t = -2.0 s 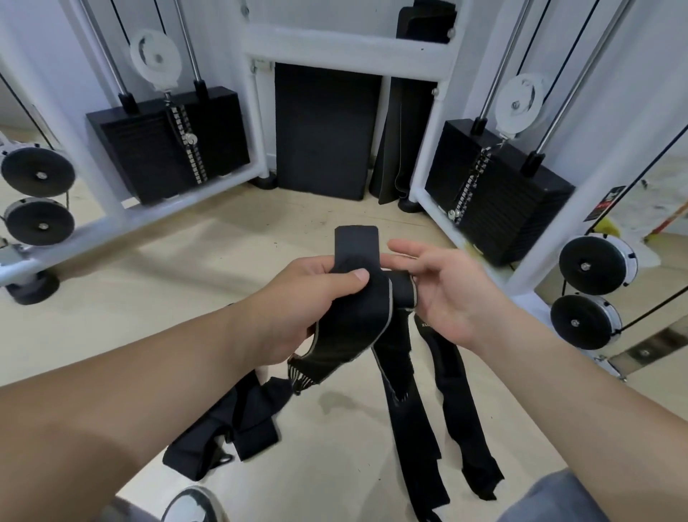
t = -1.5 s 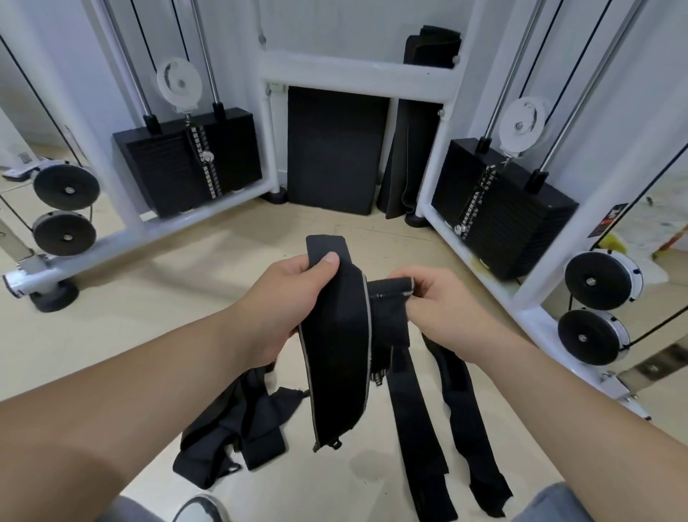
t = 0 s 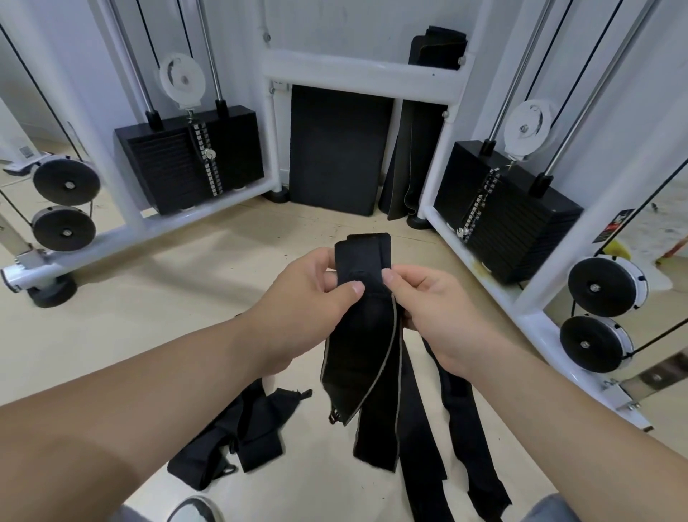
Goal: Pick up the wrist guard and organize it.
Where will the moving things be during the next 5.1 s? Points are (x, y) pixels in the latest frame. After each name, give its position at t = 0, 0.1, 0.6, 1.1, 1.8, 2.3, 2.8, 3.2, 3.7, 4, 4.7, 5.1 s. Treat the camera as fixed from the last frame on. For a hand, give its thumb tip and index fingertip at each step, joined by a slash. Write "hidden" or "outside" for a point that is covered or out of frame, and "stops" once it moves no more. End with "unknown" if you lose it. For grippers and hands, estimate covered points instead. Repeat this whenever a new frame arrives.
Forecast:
black wraps with white stripes: (363, 339) (362, 338) (360, 332) (362, 334) (358, 339) (370, 353) (394, 337) (378, 399) (366, 396) (352, 394) (362, 396) (375, 403)
left hand: (357, 288)/(366, 267) (358, 281)/(364, 266) (366, 278)/(345, 275) (361, 268)/(359, 271) (357, 271)/(354, 282) (368, 292)/(352, 316) (379, 316)/(381, 325) (359, 357)/(370, 358) (355, 336)/(359, 317) (343, 356)/(326, 352) (357, 417)/(360, 402) (366, 421)/(366, 399)
right hand: (385, 273)/(366, 279) (387, 273)/(365, 283) (387, 278)/(375, 297) (394, 278)/(365, 283) (378, 288)/(362, 291) (387, 282)/(372, 294) (431, 259)/(412, 266) (378, 404)/(375, 414) (361, 404)/(356, 420) (362, 404)/(369, 424) (377, 461)/(383, 457) (398, 451)/(400, 444)

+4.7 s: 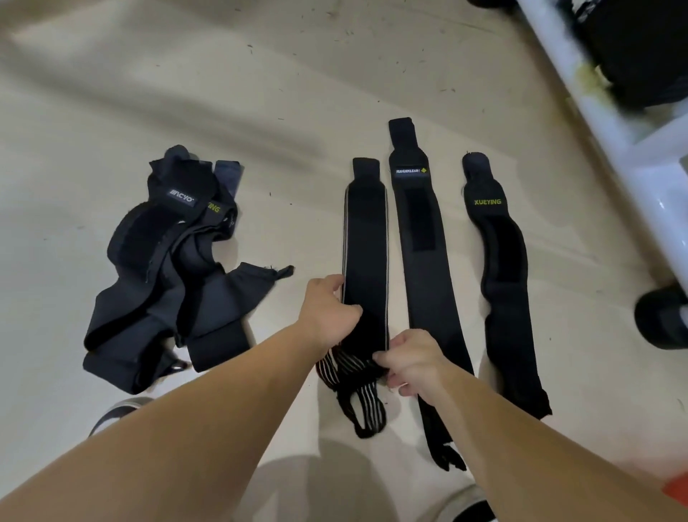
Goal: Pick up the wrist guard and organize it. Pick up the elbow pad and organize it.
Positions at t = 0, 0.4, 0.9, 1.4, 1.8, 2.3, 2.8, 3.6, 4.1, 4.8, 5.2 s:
black wraps with white stripes: (367, 280) (386, 291) (370, 245) stops
black INCYO wrap: (145, 242) (145, 242) (145, 242) (123, 238) (147, 231) (204, 262) (207, 268) (231, 274) (307, 288) hidden hidden
black INCYO wrap: (220, 296) (220, 296) (220, 296) (220, 296) (220, 296) (220, 296) (181, 263) (193, 256) (231, 275) (293, 339) (271, 315)
left hand: (358, 313)/(364, 290) (371, 318)/(373, 285) (256, 315)/(266, 309) (135, 276)/(121, 256) (161, 249)/(131, 236) (225, 271)/(213, 269) (158, 231)/(134, 227) (183, 214)/(186, 225) (213, 173)/(248, 187) unknown
right hand: (382, 362)/(391, 359) (414, 356)/(416, 345) (310, 310)/(312, 320) (197, 276)/(188, 276) (200, 239)/(208, 240) (212, 212)/(222, 239) (217, 260)/(215, 254) (229, 240)/(223, 228) (261, 113)/(251, 150) unknown

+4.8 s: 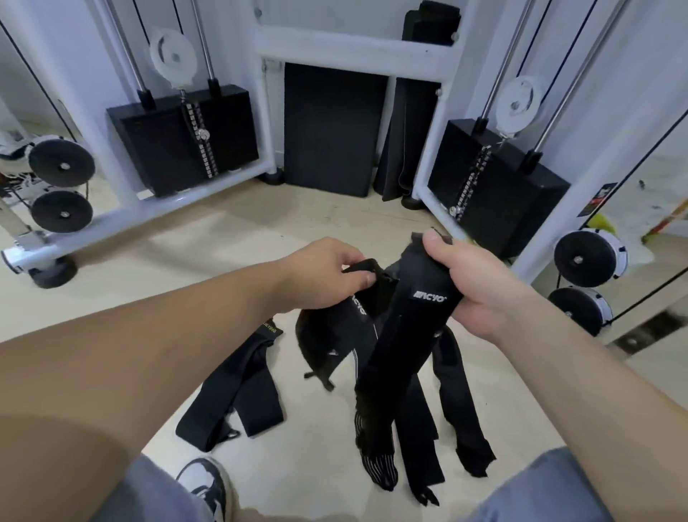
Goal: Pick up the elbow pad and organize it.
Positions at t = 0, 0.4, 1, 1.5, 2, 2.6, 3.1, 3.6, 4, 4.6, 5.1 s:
black INCYO wrap: (409, 328) (411, 310) (397, 316) (393, 304) (392, 309) (390, 333) (375, 344) (361, 291) (372, 321) (343, 361) (337, 338)
black INCYO wrap: (333, 328) (327, 334) (346, 322) (356, 361) (347, 372) hidden hidden hidden hidden hidden hidden
left hand: (372, 272)/(370, 284) (348, 253)/(350, 268) (348, 255)/(347, 257) (387, 255)/(396, 241) (383, 262)/(401, 248) (378, 296)/(400, 273) (390, 282)/(399, 286) (338, 217)/(351, 224) (377, 309)/(386, 306) (335, 337)/(344, 323) (327, 304)/(320, 286)
right hand: (421, 236)/(410, 251) (406, 243)/(393, 249) (386, 235)/(369, 243) (397, 231)/(385, 231) (397, 229)/(380, 231) (398, 229)/(380, 231) (403, 230)/(401, 222) (366, 268)/(352, 265) (388, 247)/(375, 248) (336, 399)/(329, 390) (333, 356)/(324, 372)

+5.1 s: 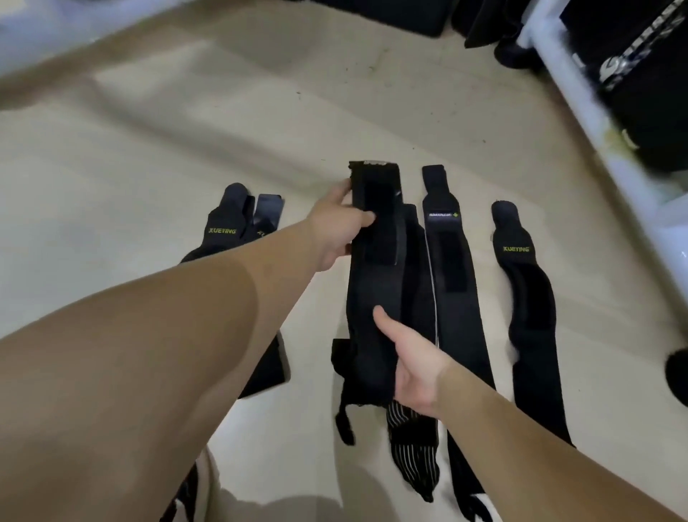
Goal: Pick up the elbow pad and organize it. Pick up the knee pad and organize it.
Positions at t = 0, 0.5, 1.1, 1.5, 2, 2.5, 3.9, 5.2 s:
black wraps with white stripes: (419, 301) (419, 301) (431, 287) (479, 285) hidden hidden hidden hidden
black INCYO wrap: (376, 280) (359, 296) (382, 299) (413, 297) (423, 314) hidden hidden hidden
black XUEYING wrap: (220, 237) (220, 237) (220, 237) (220, 237) (220, 237) (220, 237) (221, 297) (393, 355)
black wrap with white and yellow logo: (457, 307) (457, 307) (457, 307) (488, 303) hidden hidden hidden hidden
left hand: (366, 223)/(355, 186) (348, 318)/(343, 288) (357, 314)/(356, 278) (391, 323)/(390, 281) (374, 330)/(376, 306) (220, 298)/(229, 281) (211, 280)/(189, 274) unknown
right hand: (368, 313)/(351, 331) (364, 352)/(363, 365) (387, 324)/(390, 283) (409, 317)/(418, 279) (412, 303)/(413, 286) (301, 295)/(302, 311) (282, 285)/(286, 270) unknown

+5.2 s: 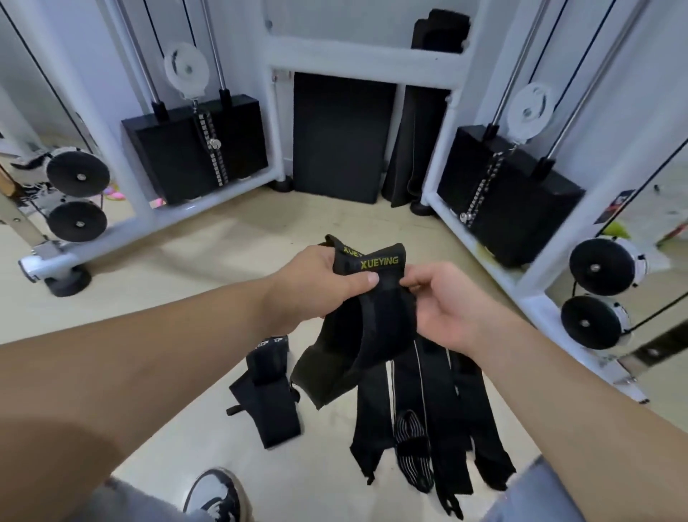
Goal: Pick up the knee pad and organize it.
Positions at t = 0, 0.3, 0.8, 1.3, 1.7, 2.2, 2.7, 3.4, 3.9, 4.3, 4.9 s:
black XUEYING wrap: (385, 317) (389, 339) (394, 312) (390, 325) (396, 296) (388, 313) (380, 291) (385, 299) (373, 308) (368, 320) (384, 341)
black XUEYING wrap: (339, 328) (339, 345) (342, 346) (343, 367) (352, 329) (345, 326) hidden hidden hidden hidden hidden
left hand: (375, 277)/(372, 284) (381, 280)/(383, 283) (386, 321)/(386, 312) (383, 316)/(384, 286) (360, 290)/(374, 287) (327, 264)/(338, 274) (381, 269)/(383, 284) (371, 299)/(372, 293) (376, 271)/(370, 285) (373, 268)/(369, 287) (360, 294)/(368, 293)
right hand: (404, 293)/(372, 279) (410, 306)/(387, 294) (408, 261)/(404, 263) (387, 253)/(379, 268) (395, 258)/(397, 257) (389, 259)/(392, 263) (386, 252)/(383, 243) (387, 258)/(385, 247) (380, 263)/(372, 267) (390, 255)/(379, 264) (391, 267)/(377, 288)

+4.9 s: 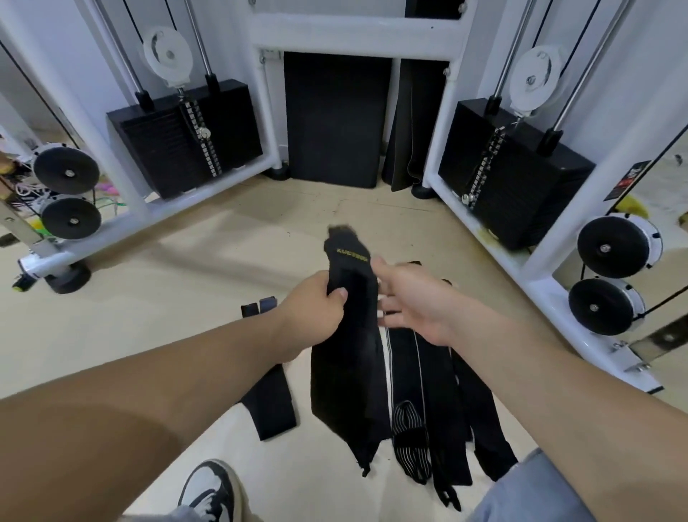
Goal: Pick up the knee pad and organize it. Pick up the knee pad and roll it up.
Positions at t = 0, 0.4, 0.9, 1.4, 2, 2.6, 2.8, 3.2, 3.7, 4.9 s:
black XUEYING wrap: (349, 339) (337, 353) (320, 330) (321, 342) (324, 392) stops
black XTEP wraps: (269, 393) (269, 393) (269, 393) (269, 393) (245, 353) (254, 343) (254, 337) (232, 321) (358, 369) (436, 276)
left hand: (340, 286)/(350, 284) (335, 330)/(347, 323) (327, 311)/(338, 287) (316, 375)/(314, 362) (246, 354)/(238, 356) (275, 339)/(265, 346) (282, 334)/(274, 336) (283, 291)/(278, 300) (406, 291)/(393, 249) (405, 255)/(407, 274)
right hand: (372, 256)/(360, 278) (346, 398)/(343, 379) (326, 352)/(327, 367) (337, 382)/(339, 386) (303, 351)/(297, 363) (296, 333)/(295, 349) (296, 325)/(296, 331) (301, 274)/(292, 287) (444, 252)/(413, 269) (480, 235)/(455, 245)

